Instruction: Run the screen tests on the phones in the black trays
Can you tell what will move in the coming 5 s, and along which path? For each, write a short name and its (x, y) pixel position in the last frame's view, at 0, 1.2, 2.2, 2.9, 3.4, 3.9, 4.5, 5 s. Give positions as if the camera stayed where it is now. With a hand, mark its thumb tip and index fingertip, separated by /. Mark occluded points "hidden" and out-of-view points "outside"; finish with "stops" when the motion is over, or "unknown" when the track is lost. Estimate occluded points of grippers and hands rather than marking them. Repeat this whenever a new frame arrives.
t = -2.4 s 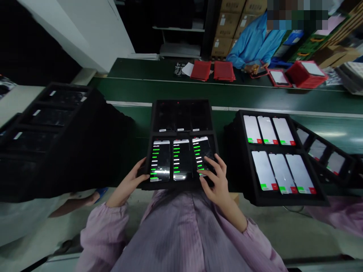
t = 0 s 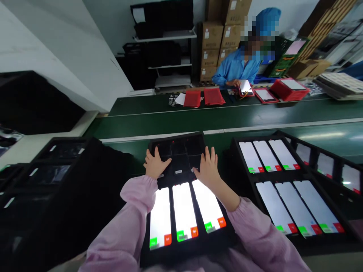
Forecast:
left hand: (170, 158)/(155, 147) (168, 153)/(157, 143) (168, 153)/(157, 143) (170, 152)/(159, 141) (171, 153)/(159, 141) (158, 155)/(151, 148) (160, 166)/(154, 154) unknown
right hand: (191, 165)/(197, 153) (189, 154)/(200, 142) (188, 155)/(200, 145) (190, 155)/(186, 150) (188, 156)/(185, 152) (191, 153)/(186, 153) (186, 164)/(183, 167) (197, 161)/(195, 161)

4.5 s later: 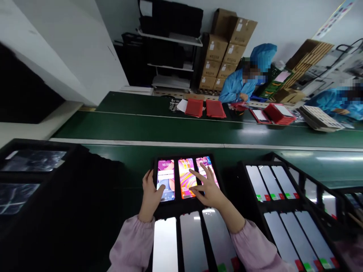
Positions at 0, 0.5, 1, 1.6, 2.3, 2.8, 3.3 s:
right hand: (192, 187)/(187, 189) (203, 183)/(200, 182) (208, 186)/(201, 183) (193, 192)/(187, 191) (213, 191)/(207, 192) (213, 184)/(204, 180) (196, 182)/(190, 177)

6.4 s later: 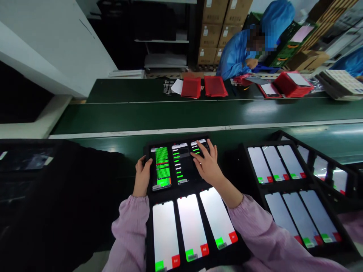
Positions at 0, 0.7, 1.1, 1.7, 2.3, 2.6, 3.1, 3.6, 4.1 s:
left hand: (149, 159)/(146, 155) (151, 176)/(147, 166) (152, 177)/(146, 166) (152, 176)/(146, 166) (152, 176)/(147, 166) (152, 176)/(147, 166) (152, 175)/(147, 166) (152, 175)/(147, 166) (152, 178)/(146, 165)
right hand: (194, 159)/(188, 154) (211, 174)/(202, 169) (180, 186)/(174, 180) (212, 170)/(203, 168) (210, 167)/(203, 161) (211, 168)/(203, 167) (192, 170)/(186, 170) (208, 166)/(201, 164) (208, 165)/(201, 163)

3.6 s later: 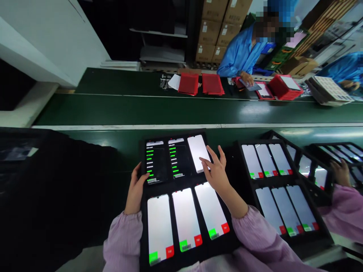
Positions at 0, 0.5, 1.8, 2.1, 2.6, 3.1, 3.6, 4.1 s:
left hand: (148, 170)/(142, 161) (147, 173)/(141, 160) (158, 167)/(140, 153) (161, 166)/(145, 152) (157, 165)/(145, 154) (153, 166)/(142, 156) (152, 211)/(139, 196) (147, 230)/(137, 209)
right hand: (204, 162)/(197, 159) (204, 161)/(197, 159) (206, 161)/(198, 158) (202, 167)/(196, 169) (209, 166)/(201, 165) (208, 166)/(199, 165) (219, 197)/(211, 190) (206, 229)/(196, 225)

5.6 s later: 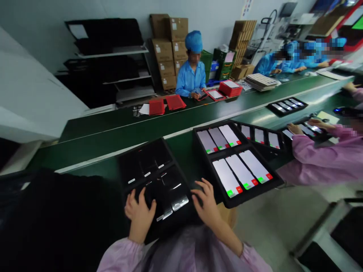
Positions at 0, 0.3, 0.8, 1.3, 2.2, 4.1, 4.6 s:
left hand: (152, 197)/(147, 187) (149, 197)/(136, 187) (151, 195)/(136, 182) (152, 195)/(140, 180) (148, 194)/(135, 182) (128, 204)/(143, 201) (142, 169)/(126, 162)
right hand: (195, 194)/(189, 191) (172, 192)/(181, 178) (174, 188)/(180, 171) (173, 190)/(185, 173) (170, 198)/(169, 192) (183, 183)/(181, 185) (163, 167)/(169, 158)

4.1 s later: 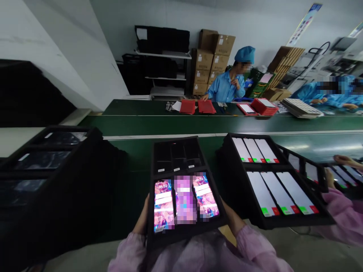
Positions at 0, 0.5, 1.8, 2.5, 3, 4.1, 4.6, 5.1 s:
left hand: (151, 188)/(162, 190) (170, 159)/(157, 148) (167, 154)/(158, 145) (166, 154)/(159, 145) (162, 158)/(151, 147) (156, 159)/(150, 156) (156, 200)/(147, 188) (157, 195)/(149, 186)
right hand: (210, 185)/(204, 187) (189, 163)/(195, 157) (184, 156)/(194, 148) (181, 159)/(180, 156) (179, 158)/(181, 153) (188, 155)/(186, 155) (198, 179)/(194, 177) (192, 204)/(187, 197)

